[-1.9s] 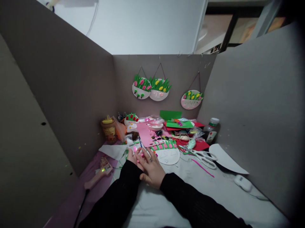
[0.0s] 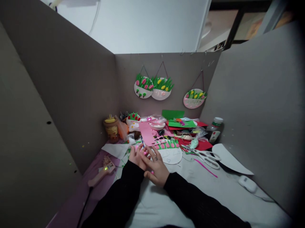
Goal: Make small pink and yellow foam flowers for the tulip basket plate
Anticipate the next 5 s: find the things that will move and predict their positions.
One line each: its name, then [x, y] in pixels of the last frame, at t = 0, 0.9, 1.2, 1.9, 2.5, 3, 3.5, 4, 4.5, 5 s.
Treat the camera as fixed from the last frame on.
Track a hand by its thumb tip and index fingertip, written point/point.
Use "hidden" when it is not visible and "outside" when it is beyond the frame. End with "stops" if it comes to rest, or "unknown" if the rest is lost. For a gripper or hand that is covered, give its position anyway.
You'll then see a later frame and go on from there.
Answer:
small pink foam petal: hidden hidden hidden hidden [146, 163] [146, 163] [154, 166] [155, 173] hidden hidden
left hand: [131, 145]/[141, 144] [130, 147]/[140, 145] [129, 147]/[139, 145] [129, 147]/[139, 146] [133, 146]/[143, 145] [135, 146]/[143, 146] [141, 147]/[143, 150] [152, 168]/[149, 167] [156, 176]/[153, 172] [157, 175]/[153, 172]
right hand: [142, 176]/[141, 157] [141, 179]/[139, 159] [143, 175]/[141, 159] [142, 180]/[139, 161] [148, 163]/[145, 158] [148, 164]/[145, 163] [154, 166]/[153, 166] [155, 176]/[157, 177] stops

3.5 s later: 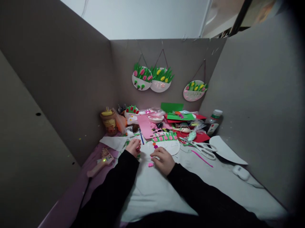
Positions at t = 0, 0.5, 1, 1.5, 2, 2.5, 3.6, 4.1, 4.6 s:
small pink foam petal: [152, 158] [152, 164] hidden hidden hidden hidden hidden hidden hidden
left hand: [139, 140]/[140, 142] [149, 160]/[147, 158] [154, 167]/[151, 163] [154, 166]/[151, 163] [138, 139]/[140, 139] [140, 134]/[146, 135] [150, 146]/[149, 149] [150, 145]/[148, 150] unknown
right hand: [152, 158]/[150, 157] [153, 167]/[154, 167] [152, 167]/[154, 168] [151, 167]/[154, 167] [157, 157]/[156, 157] [148, 145]/[145, 143] [151, 146]/[149, 144] [152, 146]/[150, 146] [153, 145]/[150, 143]

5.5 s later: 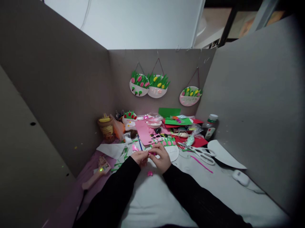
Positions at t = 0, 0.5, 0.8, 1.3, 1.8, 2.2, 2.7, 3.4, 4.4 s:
left hand: [149, 152]/[149, 158] [146, 145]/[143, 155] [147, 149]/[148, 151] [146, 148]/[146, 148] [147, 149]/[147, 151] [149, 149]/[151, 154] [129, 143]/[143, 141] [125, 145]/[138, 141] [123, 145]/[136, 142]
right hand: [150, 154]/[148, 152] [151, 153]/[149, 150] [152, 161]/[150, 160] [151, 175]/[148, 171] [154, 156]/[151, 153] [153, 154]/[150, 153] [144, 163]/[140, 157] [140, 171]/[137, 158] [141, 170]/[137, 160]

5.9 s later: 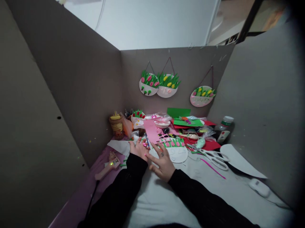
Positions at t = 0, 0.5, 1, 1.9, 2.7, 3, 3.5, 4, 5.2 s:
left hand: [130, 141]/[141, 138] [130, 140]/[142, 138] [132, 141]/[144, 139] [134, 141]/[145, 140] [134, 141]/[145, 139] [134, 140]/[145, 139] [134, 140]/[146, 139] [134, 140]/[145, 139] [141, 140]/[149, 141]
right hand: [147, 167]/[144, 153] [147, 167]/[145, 152] [146, 168]/[144, 154] [147, 164]/[147, 148] [148, 166]/[145, 153] [149, 165]/[146, 152] [149, 166]/[145, 153] [148, 169]/[145, 155] [153, 156]/[149, 153]

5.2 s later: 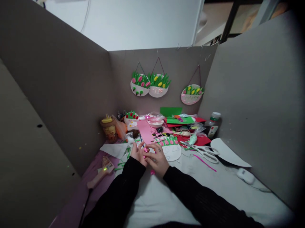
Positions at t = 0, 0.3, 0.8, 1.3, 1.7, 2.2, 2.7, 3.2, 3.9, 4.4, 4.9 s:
small pink foam petal: hidden hidden [141, 156] [142, 157] [142, 157] [147, 158] [152, 173] hidden hidden hidden hidden
left hand: [134, 142]/[143, 143] [133, 143]/[143, 143] [127, 144]/[137, 141] [128, 143]/[138, 142] [130, 144]/[140, 143] [133, 143]/[141, 143] [149, 155]/[147, 152] [154, 176]/[151, 168] [154, 175]/[151, 169] [154, 174]/[153, 169] [154, 176]/[152, 171]
right hand: [147, 158]/[143, 156] [146, 161]/[141, 156] [143, 170]/[139, 156] [144, 168]/[140, 156] [147, 163]/[141, 156] [147, 159]/[144, 156] [154, 176]/[154, 175] [153, 176]/[155, 176] [152, 175]/[155, 175] [156, 172]/[154, 170] [154, 173]/[155, 173]

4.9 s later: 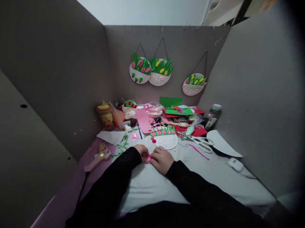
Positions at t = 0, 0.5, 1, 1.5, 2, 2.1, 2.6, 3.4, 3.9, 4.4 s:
pink sculpting tool: [199, 152] [199, 152] [199, 152] [199, 152] [199, 152] [199, 152] [199, 152] [156, 144] [164, 142] [162, 150]
left hand: [150, 162]/[148, 158] [149, 163]/[149, 156] [149, 161]/[149, 156] [149, 160]/[150, 157] [148, 158]/[148, 155] [149, 159]/[149, 155] [152, 163]/[152, 155] [151, 146]/[149, 145] [150, 150]/[149, 149] [152, 164]/[151, 156]
right hand: [150, 159]/[150, 159] [152, 158]/[151, 157] [152, 157]/[151, 157] [151, 159]/[150, 159] [151, 157]/[151, 158] [152, 157]/[151, 158] [191, 143]/[191, 143] [155, 142]/[156, 144] [156, 145]/[157, 145] [157, 154]/[157, 154]

